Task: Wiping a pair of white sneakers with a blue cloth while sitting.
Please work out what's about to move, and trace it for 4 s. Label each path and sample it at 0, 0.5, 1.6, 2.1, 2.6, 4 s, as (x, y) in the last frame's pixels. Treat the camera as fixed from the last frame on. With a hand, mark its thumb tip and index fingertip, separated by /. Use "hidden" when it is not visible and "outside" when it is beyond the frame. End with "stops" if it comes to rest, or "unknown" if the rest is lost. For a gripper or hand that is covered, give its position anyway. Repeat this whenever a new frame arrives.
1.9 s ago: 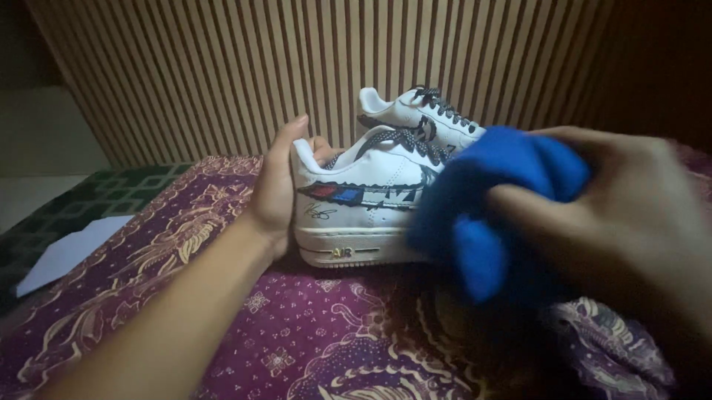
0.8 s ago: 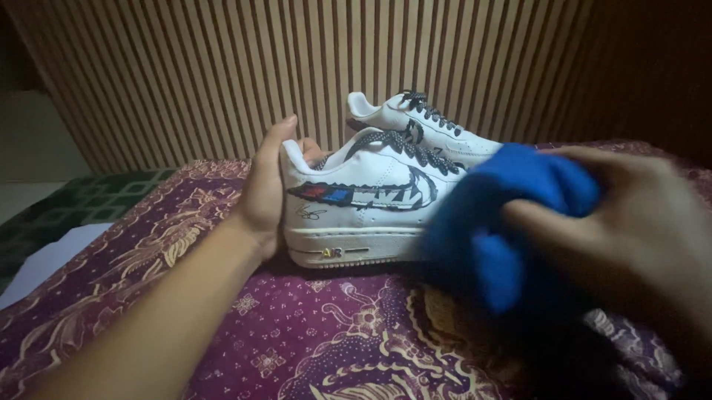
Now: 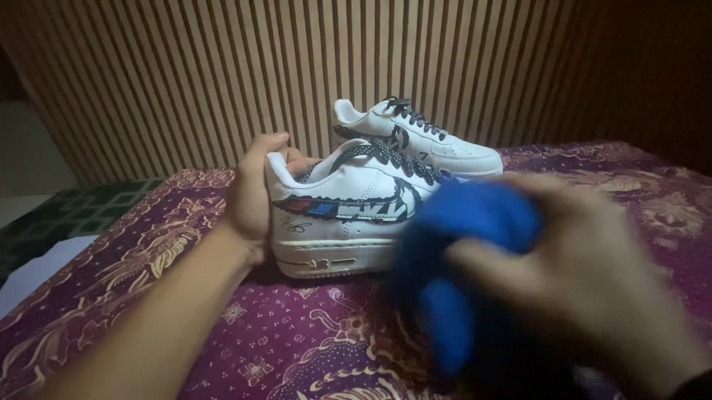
white sneaker with black laces: (376, 214) (374, 222) (383, 207) (370, 198) (371, 198) (387, 209)
blue cloth: (454, 261) (445, 258) (471, 247) (426, 250) (416, 263) (506, 200)
left hand: (281, 131)/(299, 172) (283, 131)/(279, 180) (282, 123)/(281, 170) (275, 118)/(274, 165) (278, 124)/(280, 167) (285, 122)/(270, 169)
right hand: (475, 256)/(502, 204) (470, 261)/(498, 203) (468, 251)/(509, 184) (433, 256)/(471, 191) (427, 258)/(464, 207) (510, 183)/(531, 155)

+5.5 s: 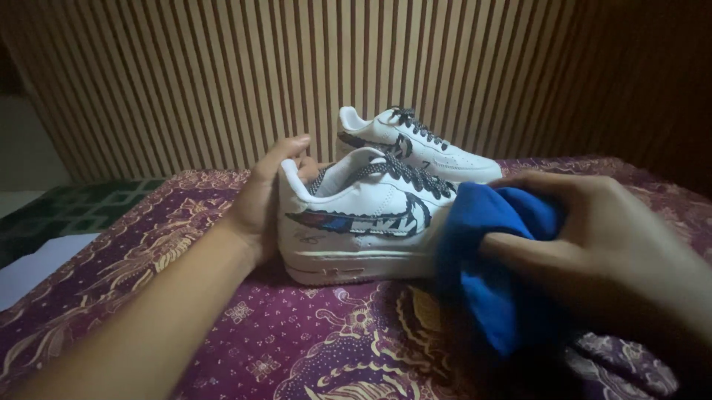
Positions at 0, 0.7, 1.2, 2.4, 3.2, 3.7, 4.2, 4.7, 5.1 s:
white sneaker with black laces: (392, 224) (389, 202) (387, 204) (391, 204) (375, 201) (370, 198) (378, 191) (374, 211) (359, 208)
blue cloth: (495, 261) (522, 233) (458, 263) (435, 271) (405, 252) (401, 249) (346, 278) (422, 273) (402, 263)
left hand: (305, 134)/(292, 180) (294, 131)/(302, 173) (299, 137)/(353, 159) (302, 138)/(320, 170) (301, 142)/(319, 172) (307, 136)/(307, 175) (304, 139)/(305, 178) (306, 146)/(327, 179) (310, 139)/(295, 188)
right hand: (499, 251)/(522, 196) (518, 224)/(541, 188) (449, 261)/(487, 203) (416, 257)/(434, 219) (418, 239)/(442, 202) (420, 239)/(443, 205) (348, 271)/(366, 223) (416, 255)/(436, 230) (414, 238)/(426, 207)

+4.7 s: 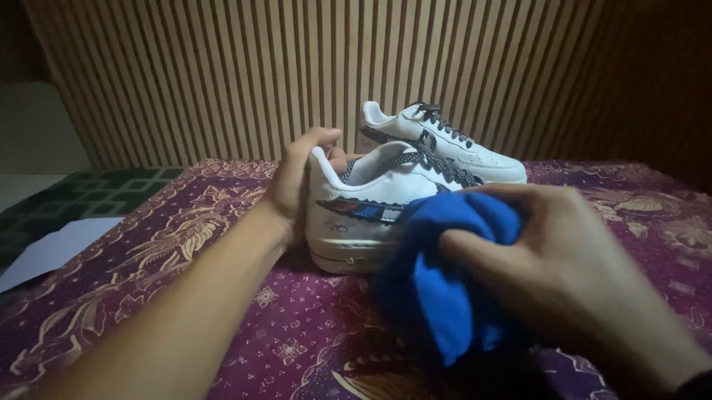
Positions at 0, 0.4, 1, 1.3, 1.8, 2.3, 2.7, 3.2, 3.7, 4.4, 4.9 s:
white sneaker with black laces: (395, 203) (381, 199) (386, 206) (383, 203) (402, 196) (407, 199) (396, 190) (401, 204) (402, 197) (412, 198) (414, 202)
blue cloth: (443, 269) (423, 258) (444, 242) (425, 266) (451, 267) (475, 266) (468, 269) (467, 287) (424, 295) (531, 257) (497, 277)
left hand: (328, 133)/(348, 168) (333, 126)/(316, 176) (334, 128)/(316, 174) (329, 127)/(317, 171) (311, 124)/(333, 162) (336, 126)/(360, 160) (320, 135)/(334, 165) (325, 141)/(318, 172) (320, 132)/(327, 175) (325, 129)/(333, 175) (327, 130)/(333, 173)
right hand: (439, 250)/(458, 226) (439, 232)/(450, 202) (459, 219)/(487, 189) (437, 249)/(451, 202) (454, 250)/(472, 211) (480, 251)/(496, 215) (477, 243)/(501, 202) (472, 263)/(487, 222) (443, 276)/(450, 238) (541, 243)/(566, 215) (496, 266)/(524, 237)

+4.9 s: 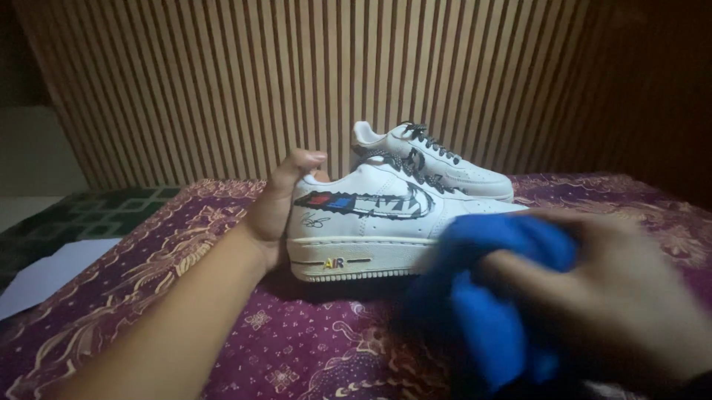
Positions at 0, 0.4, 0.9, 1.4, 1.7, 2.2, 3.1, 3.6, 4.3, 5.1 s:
white sneaker with black laces: (398, 219) (396, 223) (394, 226) (402, 237) (406, 243) (403, 250) (407, 247) (408, 243) (390, 221) (393, 194)
blue cloth: (484, 291) (510, 289) (525, 285) (580, 291) (570, 277) (562, 289) (552, 287) (550, 285) (467, 289) (335, 276)
left hand: (312, 153)/(319, 193) (310, 158)/(314, 193) (309, 160)/(325, 193) (314, 167)/(306, 196) (319, 170)/(318, 197) (321, 176)/(341, 202) (327, 178)/(362, 196) (329, 176)/(364, 191) (312, 150)/(308, 184) (312, 149)/(348, 182)
right hand: (482, 279)/(509, 250) (517, 266)/(532, 236) (537, 262)/(552, 234) (574, 258)/(583, 233) (579, 251)/(592, 235) (566, 262)/(586, 237) (558, 256)/(572, 229) (555, 264)/(570, 235) (485, 276)/(508, 227) (326, 295)/(350, 249)

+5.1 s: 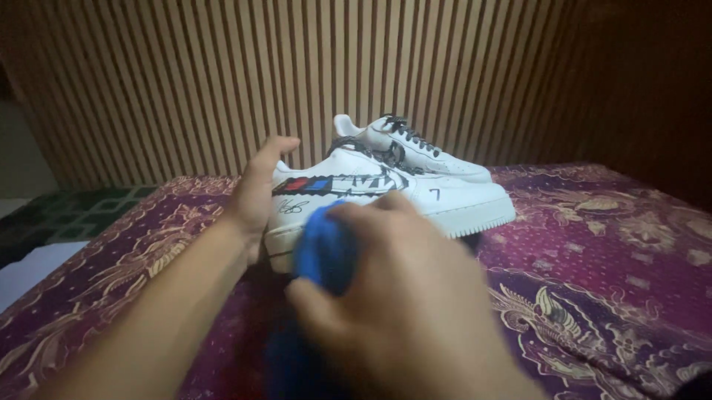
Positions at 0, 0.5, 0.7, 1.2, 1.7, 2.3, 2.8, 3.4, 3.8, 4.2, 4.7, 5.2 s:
white sneaker with black laces: (378, 187) (390, 201) (388, 208) (391, 196) (394, 203) (394, 213) (391, 221) (389, 223) (387, 224) stops
blue cloth: (317, 272) (384, 290) (463, 272) (279, 291) (376, 289) (381, 297) (375, 308) (398, 305) (495, 288) (522, 276) (486, 296) (464, 295)
left hand: (293, 139)/(332, 175) (304, 139)/(319, 188) (305, 142)/(319, 188) (304, 142)/(305, 184) (305, 142)/(308, 185) (304, 146)/(303, 187) (306, 147)/(302, 191) (300, 150)/(293, 190) (299, 147)/(289, 187) (299, 148)/(287, 187) (300, 150)/(292, 189) (298, 150)/(293, 190)
right hand: (308, 293)/(333, 244) (394, 297)/(409, 238) (467, 266)/(482, 229) (288, 303)/(310, 233) (398, 294)/(423, 238) (405, 299)/(420, 249) (429, 296)/(437, 244) (412, 317)/(416, 253) (498, 267)/(516, 228) (516, 272)/(520, 225) (471, 299)/(467, 254) (472, 302)/(473, 246)

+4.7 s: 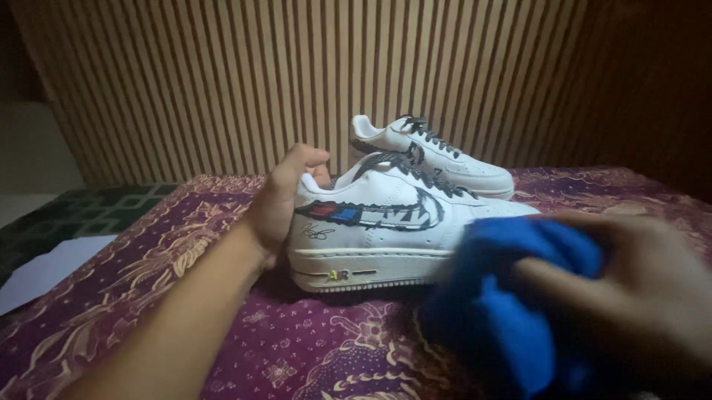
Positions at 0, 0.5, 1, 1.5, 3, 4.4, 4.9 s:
blue cloth: (506, 298) (483, 296) (484, 293) (449, 303) (492, 299) (547, 275) (520, 274)
right hand: (490, 300)/(486, 255) (491, 303)/(492, 246) (493, 293)/(514, 233) (464, 307)/(473, 245) (508, 276)/(528, 235) (555, 251)/(579, 233) (531, 246)/(548, 219)

